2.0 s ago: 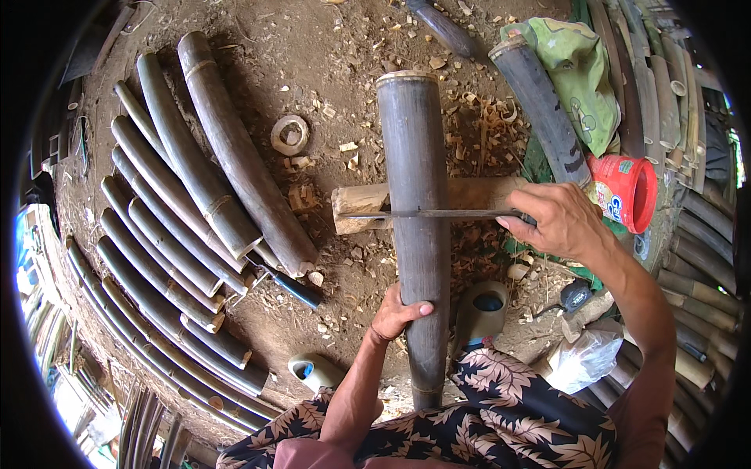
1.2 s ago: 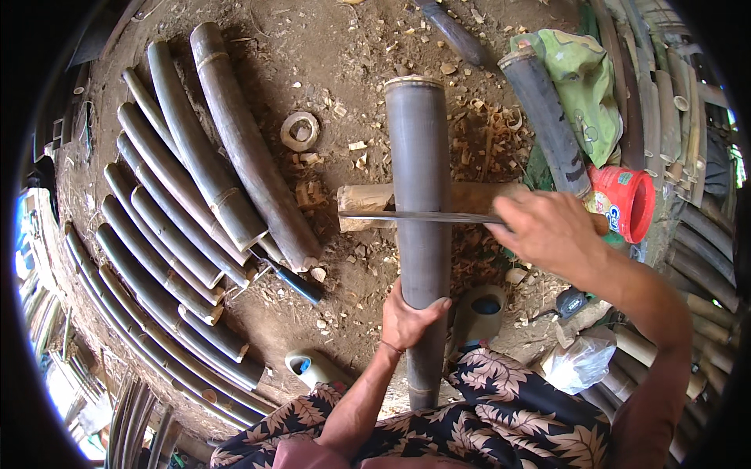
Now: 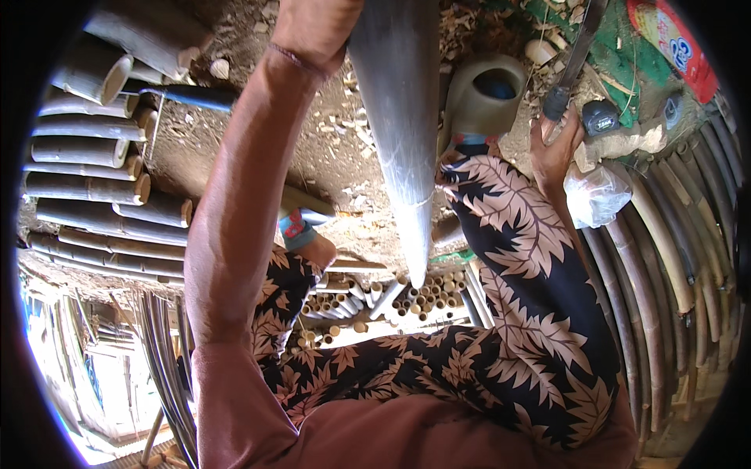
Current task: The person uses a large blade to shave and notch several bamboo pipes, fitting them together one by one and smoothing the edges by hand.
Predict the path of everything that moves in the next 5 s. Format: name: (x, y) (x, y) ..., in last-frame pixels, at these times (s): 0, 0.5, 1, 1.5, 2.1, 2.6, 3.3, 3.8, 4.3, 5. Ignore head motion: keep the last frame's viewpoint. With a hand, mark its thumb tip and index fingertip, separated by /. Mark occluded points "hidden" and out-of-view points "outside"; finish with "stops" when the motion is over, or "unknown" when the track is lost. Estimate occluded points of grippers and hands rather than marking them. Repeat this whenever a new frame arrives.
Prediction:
thick dark bamboo pipe: (399, 100) (398, 96) (387, 38) (370, 108) (345, 47) (373, 49) (359, 6) outside stops
large straight machete: (576, 64) (574, 56) (562, 57) (562, 57) (562, 57) (562, 57) (561, 48) (685, 176) (677, 125) outside
left hand: outside outside outside outside outside outside (373, 38)/(350, 31) (228, 42)/(176, 59) (229, 12)/(187, 34) (159, 132)/(142, 152)
right hand: (535, 123)/(572, 104) (532, 127)/(556, 112) (496, 139)/(533, 130) (387, 223)/(418, 213) (382, 201)/(413, 190) (399, 227)/(423, 218) (527, 106)/(558, 99) (629, 199)/(647, 188) (641, 140)/(652, 134) (528, 33)/(551, 6)

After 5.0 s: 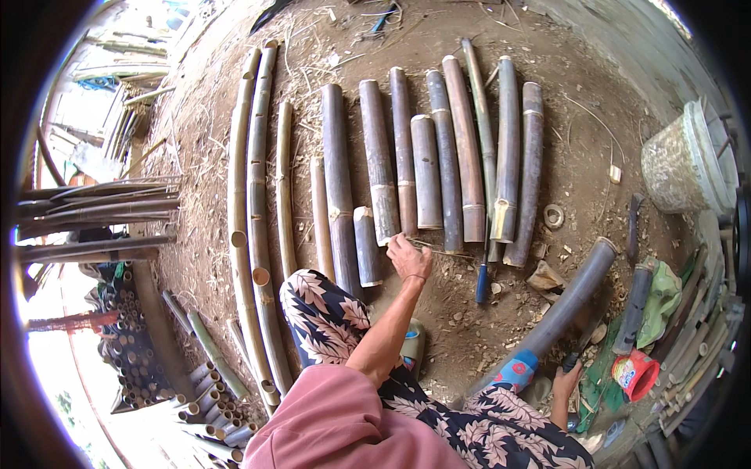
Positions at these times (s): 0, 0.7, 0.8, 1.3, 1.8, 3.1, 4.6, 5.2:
large straight machete: (584, 340) hidden hidden hidden hidden (588, 349) (584, 368) (609, 370)
tan bamboo pipe: (322, 217) (322, 217) (322, 217) (310, 230) (278, 119) (562, 230) (598, 314) (559, 233)
thin bamboo sliver: (434, 247) (306, 243) (286, 242) hidden hidden hidden hidden hidden
left hand: (425, 246)/(404, 232) (309, 233)/(307, 218) (287, 258)/(284, 254) (304, 292)/(317, 288) (183, 40)/(205, 25) (615, 173)/(605, 151) (615, 380)/(636, 277) (579, 277)/(561, 234)
right hand: (560, 368)/(579, 357) (577, 361)/(587, 349) (581, 358)/(590, 347) (575, 365)/(586, 354) (573, 339)/(590, 321) (523, 346)/(548, 322) (589, 397)/(597, 389) (619, 396)/(624, 390)

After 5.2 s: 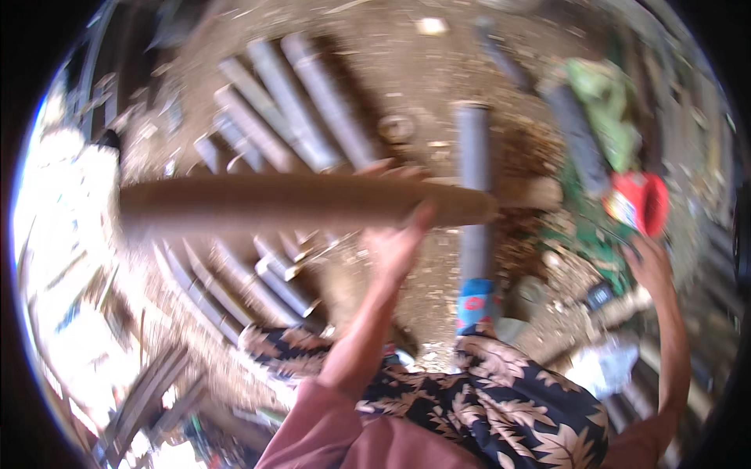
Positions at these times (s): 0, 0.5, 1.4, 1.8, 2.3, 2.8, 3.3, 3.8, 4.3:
large straight machete: (593, 232) (550, 196) (427, 120) (442, 175) (431, 179) (435, 179) (434, 183) (439, 167) (427, 239)
tan bamboo pipe: (317, 202) (274, 175) stops
wooden club: (563, 346) (563, 346) (563, 346) (600, 314) (613, 202) (616, 163) (546, 188) (615, 173) (614, 208)
left hand: (407, 206)/(365, 170) (360, 162)/(362, 159) (400, 160)/(388, 156) (406, 180)/(380, 177) (401, 186)/(373, 185) (407, 187)/(392, 185) (405, 188)/(380, 188) (408, 159)/(379, 154) (392, 245)/(387, 232)
right hand: (628, 250)/(632, 239) (528, 245)/(555, 212) (502, 383)/(518, 385) (584, 366)/(599, 324) (599, 279)/(618, 206) (572, 206)/(596, 157) (557, 233)/(568, 179) (590, 224)/(617, 181) (589, 261)/(615, 219)

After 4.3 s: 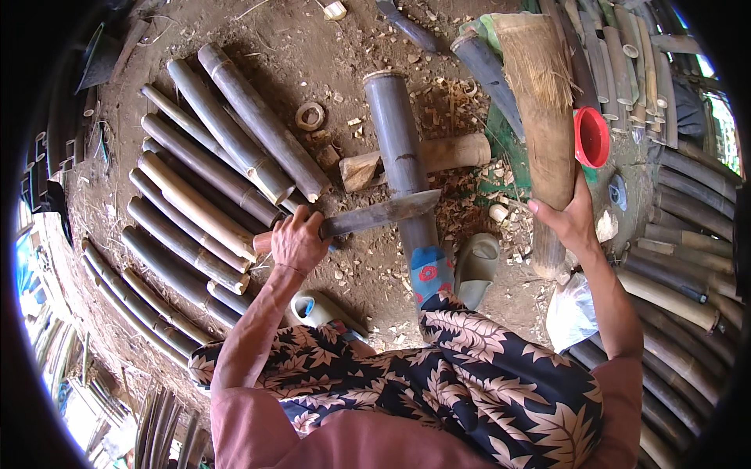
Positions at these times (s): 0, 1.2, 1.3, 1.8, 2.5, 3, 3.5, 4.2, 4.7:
large straight machete: (358, 219) (347, 208) (353, 207) (347, 198) (343, 207) (340, 146) (341, 172) (349, 166) (348, 167)
wooden club: (548, 141) (478, 196) (446, 293) (488, 188) (480, 223) (526, 210) (539, 160) (471, 151) (468, 177)
left hand: (328, 235)/(319, 224) (320, 223)/(313, 214) (324, 222)/(317, 213) (316, 220)/(312, 209) (334, 225)/(318, 209) (315, 155)/(296, 166) (313, 183)/(288, 177) (322, 176)/(301, 179) (323, 181)/(305, 185)
right hand: (534, 201)/(554, 152) (497, 213)/(483, 186) (489, 253)/(476, 232) (509, 209)/(496, 180) (521, 246)/(514, 202) (538, 274)/(547, 224) (537, 219)/(540, 178) (491, 187)/(495, 124) (490, 197)/(489, 138)

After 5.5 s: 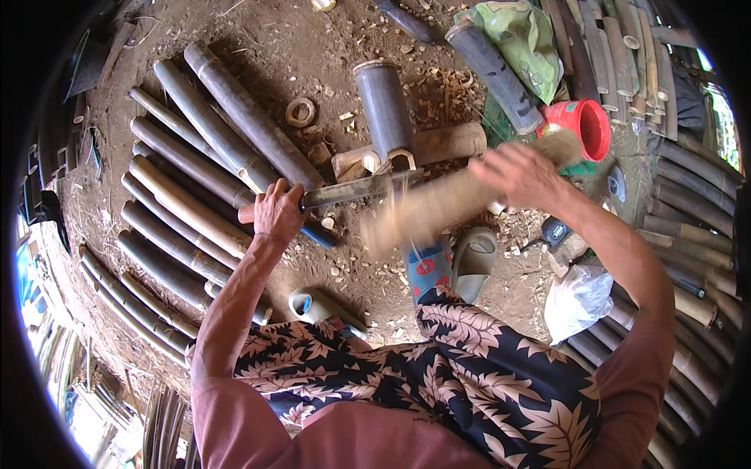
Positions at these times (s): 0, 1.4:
large straight machete: (340, 192) (300, 75)
wooden club: (469, 193) (504, 249)
left hand: (306, 212)/(300, 194) (365, 240)/(364, 269)
right hand: (498, 189)/(471, 169) (423, 52)/(430, 29)

